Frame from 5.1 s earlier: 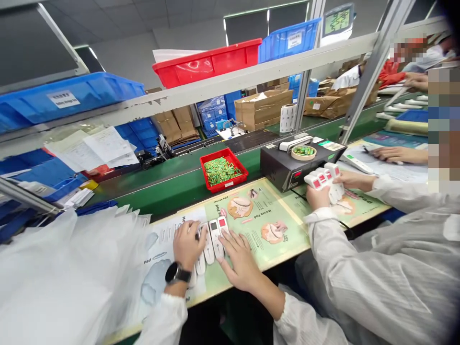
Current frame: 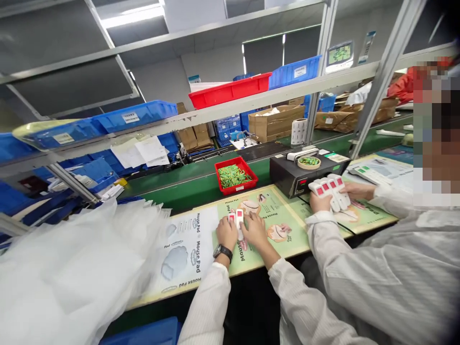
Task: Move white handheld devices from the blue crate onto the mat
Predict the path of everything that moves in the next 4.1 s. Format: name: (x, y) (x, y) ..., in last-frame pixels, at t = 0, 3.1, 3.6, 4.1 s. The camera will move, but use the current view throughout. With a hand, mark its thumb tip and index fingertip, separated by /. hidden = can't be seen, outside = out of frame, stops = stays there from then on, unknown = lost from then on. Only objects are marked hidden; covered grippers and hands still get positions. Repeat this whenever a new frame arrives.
right hand: (243, 221)/(245, 214) (238, 223)/(241, 220) (238, 225)/(239, 223) (200, 239)/(200, 232)

